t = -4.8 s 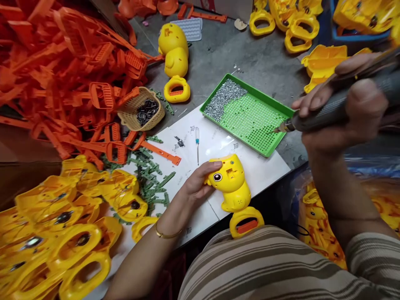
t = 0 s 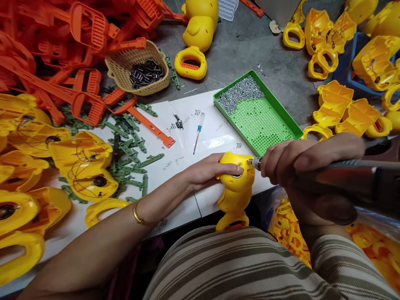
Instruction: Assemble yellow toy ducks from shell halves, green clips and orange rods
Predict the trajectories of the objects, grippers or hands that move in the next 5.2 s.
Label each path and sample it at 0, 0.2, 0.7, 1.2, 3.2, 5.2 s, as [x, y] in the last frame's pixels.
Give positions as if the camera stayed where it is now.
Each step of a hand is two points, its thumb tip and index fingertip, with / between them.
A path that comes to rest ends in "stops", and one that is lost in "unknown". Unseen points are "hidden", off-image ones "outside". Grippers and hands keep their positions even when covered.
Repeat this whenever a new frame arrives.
yellow toy duck with ring handle: [236, 189] [235, 189] [236, 190] [243, 191] [244, 187] [236, 199]
grey electric screwdriver: [341, 178] [338, 175] [347, 201] [382, 129] [316, 256] [302, 188]
left hand: [246, 173]/[248, 169] [245, 172]/[248, 167] [244, 177]/[241, 162] [251, 186]/[241, 164] [261, 192]/[244, 166] [240, 229]/[236, 195]

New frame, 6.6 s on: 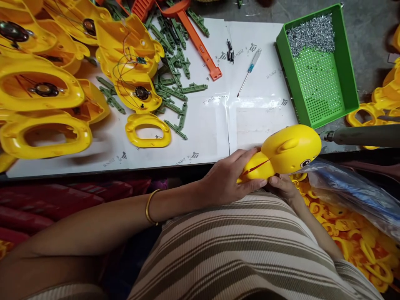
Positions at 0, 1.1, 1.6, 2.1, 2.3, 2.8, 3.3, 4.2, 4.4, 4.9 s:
yellow toy duck with ring handle: [275, 160] [272, 145] [289, 150] [277, 170] [266, 180] [260, 188] [257, 184] [252, 136] [252, 135] [253, 131]
left hand: [263, 184]/[261, 150] [263, 167]/[263, 145] [271, 168]/[277, 138] [262, 180]/[266, 162] [257, 189]/[257, 174] [255, 196]/[247, 181] [252, 194]/[244, 180] [255, 135]/[238, 144] [255, 128]/[239, 141] [237, 141]/[242, 137]
right hand: [269, 179]/[254, 162] [264, 166]/[260, 156] [321, 131]/[320, 121] [279, 186]/[277, 158] [267, 190]/[260, 167] [255, 196]/[252, 177] [256, 191]/[253, 176] [239, 120]/[237, 111] [263, 90]/[246, 95] [234, 90]/[229, 102]

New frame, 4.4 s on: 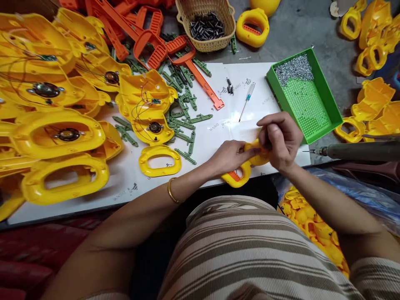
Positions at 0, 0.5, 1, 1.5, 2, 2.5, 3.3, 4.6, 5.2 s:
yellow toy duck with ring handle: [258, 153] [258, 150] [256, 147] [264, 144] [272, 155] [270, 178] [253, 200] [255, 132] [273, 131]
grey electric screwdriver: [362, 152] [362, 152] [362, 152] [362, 152] [362, 152] [362, 152] [362, 152] hidden outside
left hand: [260, 148]/[246, 160] [245, 160]/[249, 155] [237, 165]/[237, 166] [238, 171]/[234, 167] [272, 181]/[263, 149] [272, 195]/[265, 176] [254, 212]/[246, 197] [255, 133]/[257, 143] [285, 140]/[271, 140]
right hand: [268, 122]/[253, 124] [245, 124]/[239, 131] [239, 128]/[237, 139] [320, 144]/[320, 121] [282, 169]/[264, 140] [275, 194]/[264, 162] [255, 207]/[256, 193] unknown

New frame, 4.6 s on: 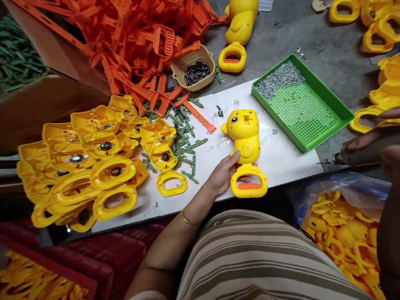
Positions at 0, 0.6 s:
yellow toy duck with ring handle: [246, 148] [266, 143]
left hand: [242, 150]/[252, 157] [276, 153]/[268, 152]

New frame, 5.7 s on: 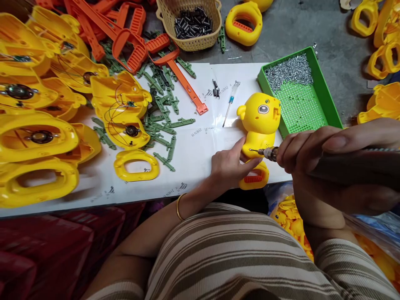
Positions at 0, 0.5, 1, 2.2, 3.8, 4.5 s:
yellow toy duck with ring handle: [259, 137] [257, 138] [254, 136] [256, 126] [259, 123] [259, 123]
grey electric screwdriver: hidden [335, 161] outside outside outside outside
left hand: [261, 158]/[248, 139] [259, 158]/[254, 149] [255, 154]/[246, 140] [266, 143]/[252, 128] [267, 139]/[253, 124] [267, 140]/[252, 123]

